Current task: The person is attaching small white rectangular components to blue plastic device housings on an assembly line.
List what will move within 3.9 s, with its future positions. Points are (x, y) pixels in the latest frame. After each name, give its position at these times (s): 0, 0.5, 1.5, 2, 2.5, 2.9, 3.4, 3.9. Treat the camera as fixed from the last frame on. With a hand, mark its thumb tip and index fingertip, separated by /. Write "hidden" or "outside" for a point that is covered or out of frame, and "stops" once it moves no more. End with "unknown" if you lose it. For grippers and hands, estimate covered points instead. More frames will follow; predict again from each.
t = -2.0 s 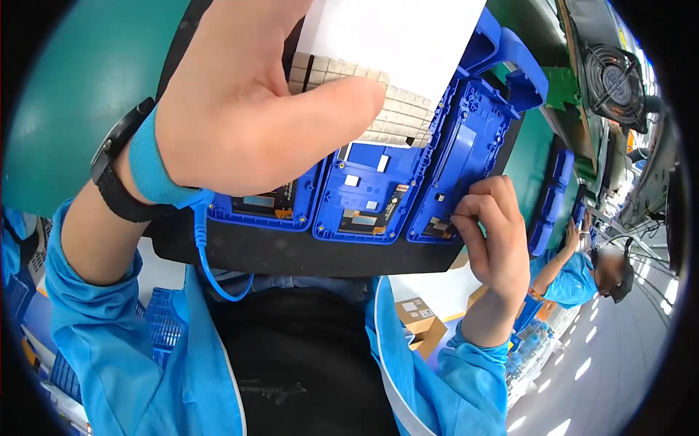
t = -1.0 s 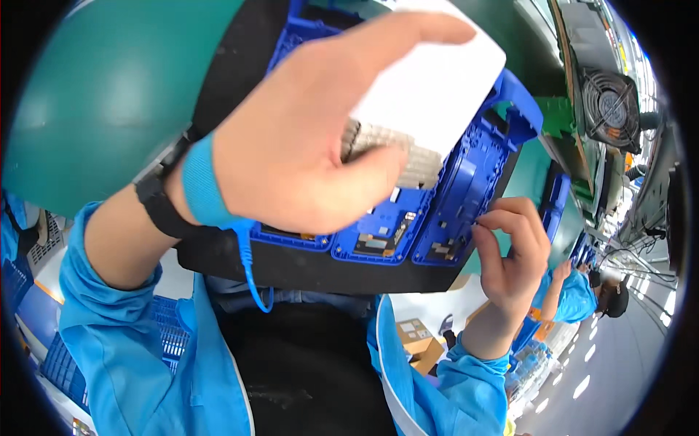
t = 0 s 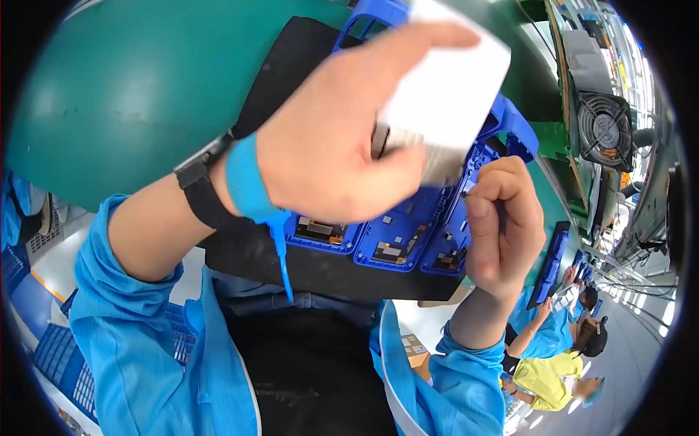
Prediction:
white backing sheet of small foam pads: (439, 96) (396, 53) (411, 66) (407, 71) (454, 99) (470, 96) (442, 107) (383, 3)
left hand: (396, 140)/(468, 41) (416, 76)/outside (396, 78)/outside (395, 98)/outside (401, 147)/(491, 59) (393, 163)/(499, 81) (397, 157)/(474, 74) (384, 25)/outside
right hand: (462, 199)/(471, 195) (410, 219)/(408, 215) (414, 240)/(415, 233) (411, 240)/(414, 233) (451, 199)/(464, 193) (422, 160)/(428, 148) (427, 165)/(433, 156) (376, 216)/(374, 207)

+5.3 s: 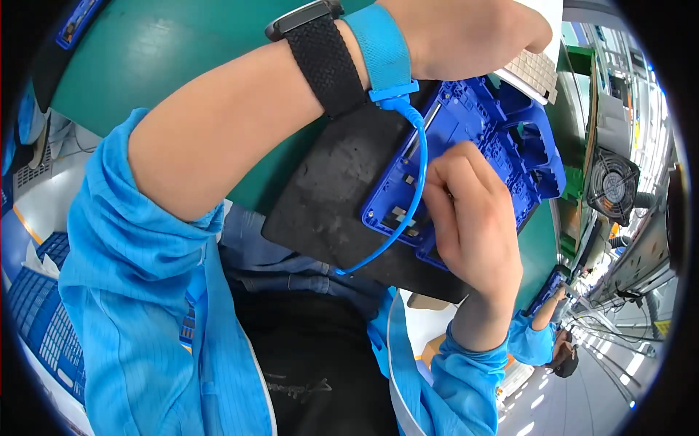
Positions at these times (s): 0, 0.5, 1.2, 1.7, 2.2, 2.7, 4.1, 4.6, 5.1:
white backing sheet of small foam pads: (541, 52) (537, 53) (534, 49) (421, 80) (377, 166) (427, 312) (501, 124) (513, 137) (523, 158)
black tray with three blue housings: (437, 147) (437, 147) (437, 147) (437, 147) (428, 174) (477, 235) (505, 272) (534, 272) (534, 272)
left hand: (545, 20)/outside (538, 18)/outside (510, 27)/outside (400, 113)/(411, 4) (296, 205)/(378, 75) (400, 383)/(430, 253) (463, 161)/(519, 69) (477, 162)/(526, 111) (473, 186)/(536, 150)
right hand: (418, 192)/(427, 185) (419, 206)/(423, 199) (432, 202)/(446, 196) (347, 330)/(353, 316) (441, 273)/(430, 267) (478, 303)/(474, 295) (492, 309)/(488, 306) (521, 257)/(529, 255) (476, 182)/(492, 176)

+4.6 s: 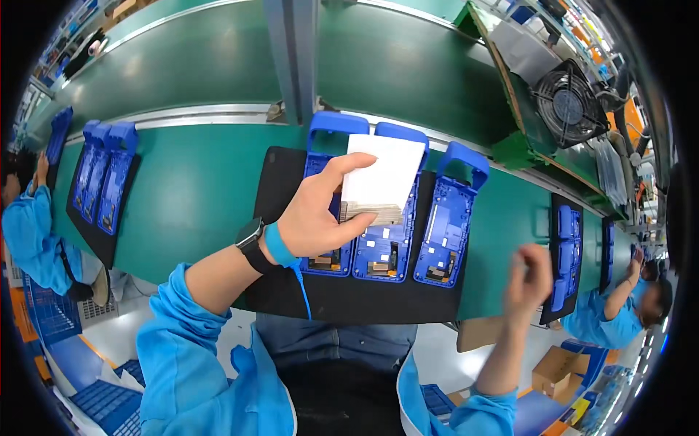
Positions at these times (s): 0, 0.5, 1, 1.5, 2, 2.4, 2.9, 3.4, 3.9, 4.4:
white backing sheet of small foam pads: (380, 180) (394, 190) (394, 185) (385, 198) (373, 185) (368, 189) (369, 189) (371, 192) (372, 190) (383, 197)
left hand: (367, 218)/(370, 154) (372, 238)/(394, 177) (372, 237)/(396, 172) (373, 238)/(390, 167) (367, 222)/(379, 158) (363, 222)/(378, 160) (365, 221)/(382, 162) (364, 226)/(377, 169) (362, 227)/(378, 168) (367, 233)/(390, 172)
right hand: (516, 255)/(523, 247) (374, 233)/(373, 224) (373, 230)/(370, 224) (422, 226)/(421, 226) (451, 247)/(450, 247) (448, 247)/(447, 246) (454, 252)/(455, 251) (458, 262)/(458, 259) (457, 263)/(457, 259) (428, 236)/(427, 231)

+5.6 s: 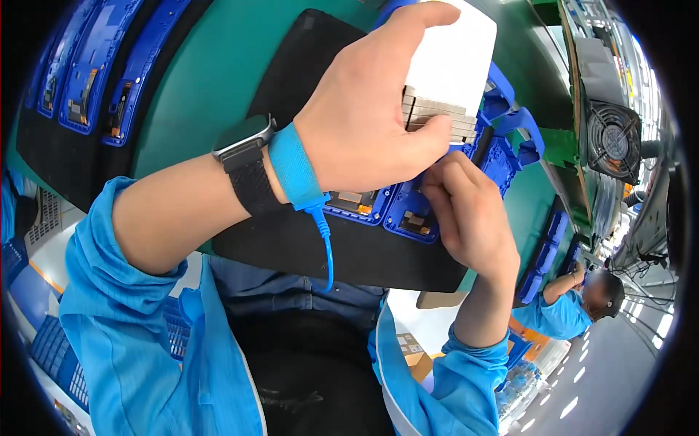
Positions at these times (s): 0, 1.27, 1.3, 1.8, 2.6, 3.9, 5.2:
white backing sheet of small foam pads: (450, 68) (448, 75) (449, 74) (448, 77) (448, 79) (472, 102) (422, 0)
left hand: (457, 112)/(459, 1) (457, 107)/(446, 2) (458, 106)/(447, 1) (434, 108)/(472, 19) (439, 108)/(478, 19) (436, 149)/(489, 68) (419, 15)/outside
right hand: (434, 189)/(432, 182) (431, 191)/(430, 183) (432, 192)/(431, 184) (429, 193)/(430, 187) (440, 209)/(440, 205) (467, 156)/(472, 151) (369, 153)/(373, 150)

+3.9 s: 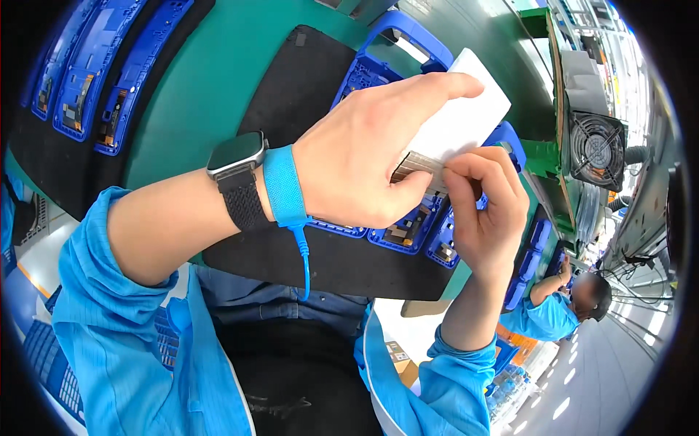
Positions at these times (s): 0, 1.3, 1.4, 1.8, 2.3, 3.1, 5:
white backing sheet of small foam pads: (457, 122) (416, 25) (420, 23) (419, 33) (421, 32) (418, 38) (65, 126)
black tray with three blue housings: (404, 218) (404, 218) (404, 218) (404, 218) (404, 218) (404, 218) (508, 255)
left hand: (421, 165)/(475, 90) (412, 39)/outside (412, 30)/outside (413, 26)/outside (418, 30)/outside (423, 58)/outside (146, 200)/(80, 133)
right hand: (450, 171)/(455, 167) (357, 168)/(361, 165) (354, 167)/(357, 164) (352, 166)/(354, 160) (354, 169)/(360, 162) (362, 192)/(363, 186) (491, 286)/(480, 273)

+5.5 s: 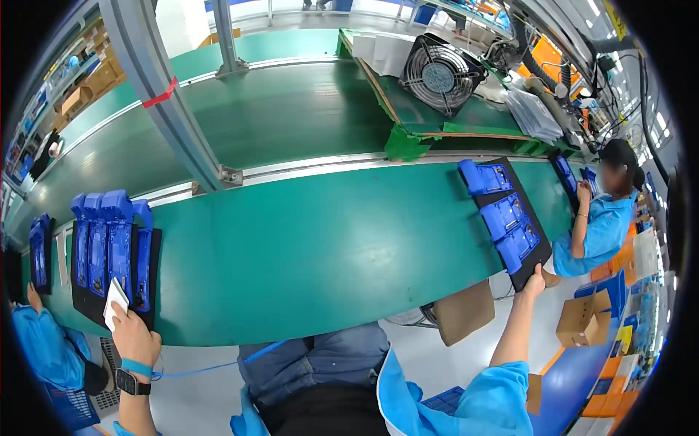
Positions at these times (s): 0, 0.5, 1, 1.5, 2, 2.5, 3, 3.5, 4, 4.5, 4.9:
white backing sheet of small foam pads: (116, 303) (134, 294) (208, 343) (318, 368) (262, 226) (301, 227) (312, 233) (312, 229) (287, 227) (297, 234) (296, 236)
black tray with three blue housings: (100, 259) (107, 258) (150, 294) (246, 284) (311, 269) stops
black tray with three blue housings: (143, 270) (156, 255) (228, 288) (357, 263) (406, 191) (406, 191) hidden hidden hidden hidden hidden
left hand: (143, 335)/(128, 320) (157, 319)/(149, 310) (234, 372)/(222, 361) (320, 404)/(312, 384) (267, 262)/(256, 214) (301, 266)/(295, 217) (299, 277)/(308, 222) (300, 278)/(309, 217) (290, 266)/(284, 208) (287, 272)/(296, 210) (288, 271)/(297, 210)
right hand: (539, 261)/(530, 260) (529, 254)/(531, 253) (225, 266)/(223, 260) (341, 273)/(351, 244) (412, 234)/(425, 215) (371, 284)/(380, 245) (322, 274)/(316, 264) (327, 267)/(322, 263) (386, 245)/(382, 245) (386, 275)/(378, 271) (387, 278)/(378, 273)

